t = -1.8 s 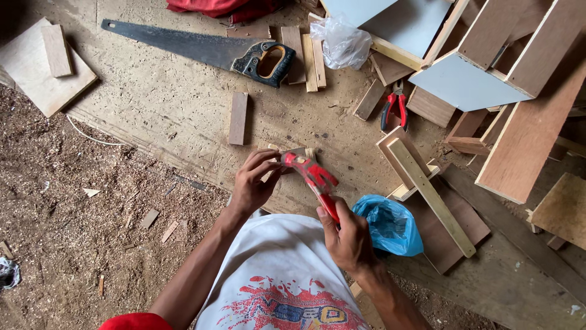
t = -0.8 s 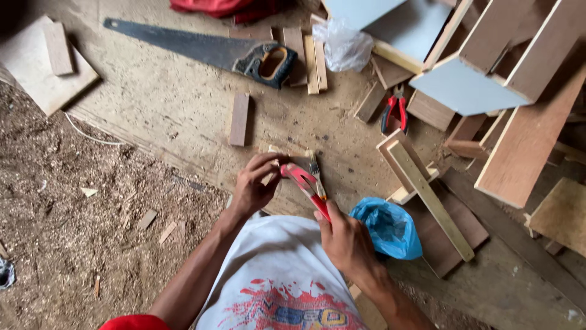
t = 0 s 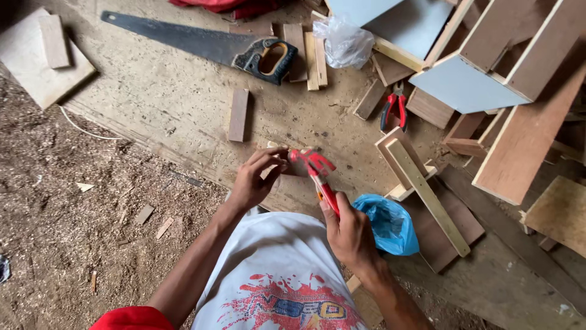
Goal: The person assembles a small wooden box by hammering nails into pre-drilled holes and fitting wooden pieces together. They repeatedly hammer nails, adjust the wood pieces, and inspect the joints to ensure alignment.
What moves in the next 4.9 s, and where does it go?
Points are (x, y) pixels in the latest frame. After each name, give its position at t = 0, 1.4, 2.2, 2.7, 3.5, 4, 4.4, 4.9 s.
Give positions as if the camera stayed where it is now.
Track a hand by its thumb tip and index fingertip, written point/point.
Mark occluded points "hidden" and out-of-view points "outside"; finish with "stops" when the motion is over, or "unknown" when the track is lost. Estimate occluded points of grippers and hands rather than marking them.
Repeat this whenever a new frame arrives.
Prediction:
left hand: (286, 176)/(285, 166) (292, 179)/(291, 166) (294, 183)/(294, 170) (293, 184)/(291, 173) (295, 181)/(289, 168) (294, 182)/(289, 177) (297, 181)/(289, 175) (298, 180)/(294, 156)

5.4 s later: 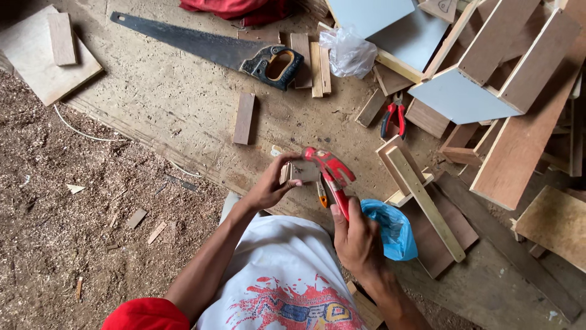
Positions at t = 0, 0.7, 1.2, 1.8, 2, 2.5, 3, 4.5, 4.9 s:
red claw hammer: (336, 188) (323, 195) (360, 182) (341, 194) (339, 192) (345, 196) (342, 199) (375, 184) (368, 185)
small wooden box: (301, 171) (298, 172) (306, 168) (303, 171) (302, 172) (302, 172) (311, 189) (276, 132) (283, 146)
left hand: (302, 185)/(298, 158) (303, 185)/(298, 157) (302, 186)/(299, 157) (300, 183)/(304, 171) (299, 183)/(305, 172) (305, 190)/(303, 159) (314, 209)/(320, 169) (287, 139)/(268, 107) (298, 164)/(281, 126)
right hand: (332, 208)/(339, 212) (330, 216)/(337, 219) (340, 211)/(346, 215) (335, 209)/(337, 219) (335, 209)/(336, 218) (342, 219)/(343, 210) (337, 225)/(345, 207) (371, 209)/(379, 189) (364, 209)/(371, 189)

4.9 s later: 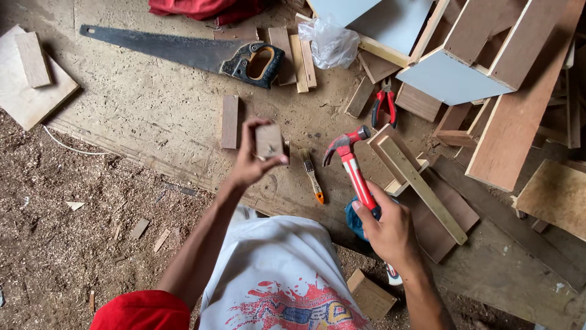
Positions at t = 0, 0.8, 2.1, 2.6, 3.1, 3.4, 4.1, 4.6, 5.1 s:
red claw hammer: (357, 178) (311, 167) (300, 146) (299, 136) (304, 148) (309, 155) (308, 176) (310, 179) (370, 166)
small wooden box: (270, 144) (290, 163) (285, 154) (292, 151) (289, 151) (288, 147) (284, 142) (285, 143) (284, 148)
left hand: (286, 161)/(266, 123) (301, 176)/(289, 136) (298, 169)/(285, 132) (302, 168)/(284, 128) (302, 166)/(283, 127) (299, 164)/(280, 127) (294, 161)/(276, 127) (292, 163)/(274, 129) (296, 164)/(276, 133)
right hand: (355, 203)/(361, 182) (324, 194)/(325, 167) (323, 168)/(326, 159) (318, 159)/(325, 150) (338, 172)/(333, 153) (328, 187)/(327, 156) (319, 196)/(322, 174) (316, 195)/(321, 180) (343, 195)/(349, 181)

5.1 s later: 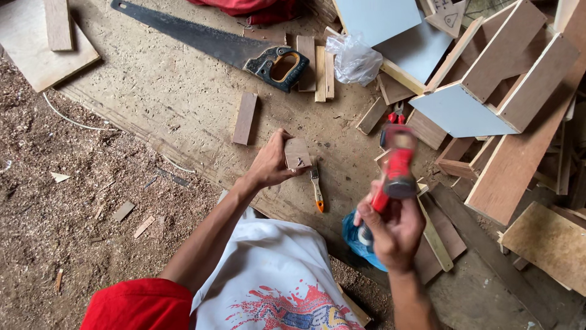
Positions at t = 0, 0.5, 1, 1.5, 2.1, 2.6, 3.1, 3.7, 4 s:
red claw hammer: (389, 183) (343, 181) (321, 188) (331, 186) (337, 171) (341, 185) (354, 186) (351, 191) (383, 179)
small wooden box: (297, 154) (300, 148) (299, 150) (301, 152) (300, 149) (300, 154) (292, 166) (298, 176) (319, 177)
left hand: (307, 172)/(290, 138) (307, 167)/(294, 132) (300, 168)/(292, 133) (299, 168)/(292, 135) (300, 168)/(291, 132) (299, 169)/(288, 134) (276, 169)/(278, 134) (258, 166)/(279, 139) (285, 183)/(275, 132)
right hand: (359, 207)/(366, 195) (344, 201)/(350, 187) (337, 204)/(340, 187) (341, 209)/(345, 182) (348, 195)/(349, 168) (343, 200)/(350, 174) (352, 204)/(360, 187) (317, 223)/(341, 196) (340, 207)/(366, 187)

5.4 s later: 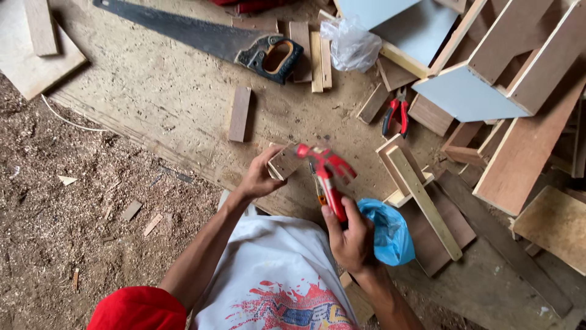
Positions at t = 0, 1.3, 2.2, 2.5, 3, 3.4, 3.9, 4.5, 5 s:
red claw hammer: (330, 188) (335, 186) (318, 188) (295, 175) (303, 184) (288, 177) (296, 175) (324, 184) (353, 197)
small wooden box: (286, 162) (285, 159) (282, 160) (282, 160) (286, 143) stops
left hand: (288, 179)/(290, 146) (285, 175)/(285, 145) (249, 146)/(280, 154) (274, 176)/(253, 134) (281, 148)/(269, 132) (283, 149)/(271, 133) (287, 149)/(275, 135) (283, 149)/(273, 135) (281, 148)/(269, 134)
right hand: (329, 208)/(335, 199) (334, 192)/(341, 189) (309, 188)/(317, 186) (302, 173)/(308, 171) (309, 179)/(317, 171) (305, 179)/(315, 167) (313, 177)/(321, 169) (325, 183)/(333, 179) (333, 185)/(341, 180)

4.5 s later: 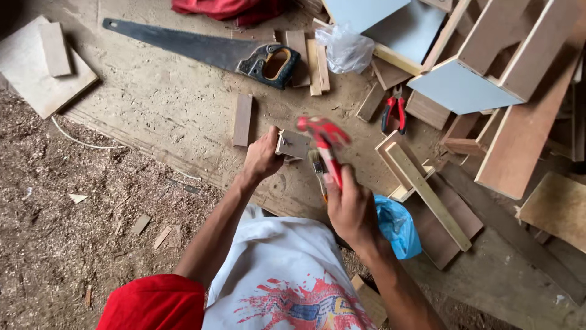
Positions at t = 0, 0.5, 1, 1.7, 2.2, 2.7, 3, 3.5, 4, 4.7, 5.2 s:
red claw hammer: (329, 158) (356, 174) (349, 190) (349, 195) (345, 192) (345, 192) (345, 192) (345, 194) (325, 190) (338, 191) (370, 189)
small wooden box: (293, 145) (292, 148) (285, 155) (293, 172) (310, 183) (319, 211) (316, 191) (294, 148) (294, 148) (290, 148) (299, 153)
left hand: (289, 152)/(278, 139) (286, 152)/(274, 138) (285, 148)/(265, 132) (291, 170)/(276, 124) (319, 181)/(304, 132) (323, 194)/(320, 149) (320, 192)/(308, 136) (296, 168)/(291, 128) (300, 167)/(286, 130) (298, 165)/(285, 126) (299, 149)/(294, 118)
right hand: (330, 180)/(338, 177) (338, 183)/(346, 178) (341, 199)/(345, 203) (336, 204)/(346, 188) (317, 184)/(308, 179) (321, 198)/(304, 188) (321, 193)/(312, 183) (341, 201)/(349, 195) (326, 204)/(329, 195) (332, 195)/(335, 178) (350, 190)/(353, 185)

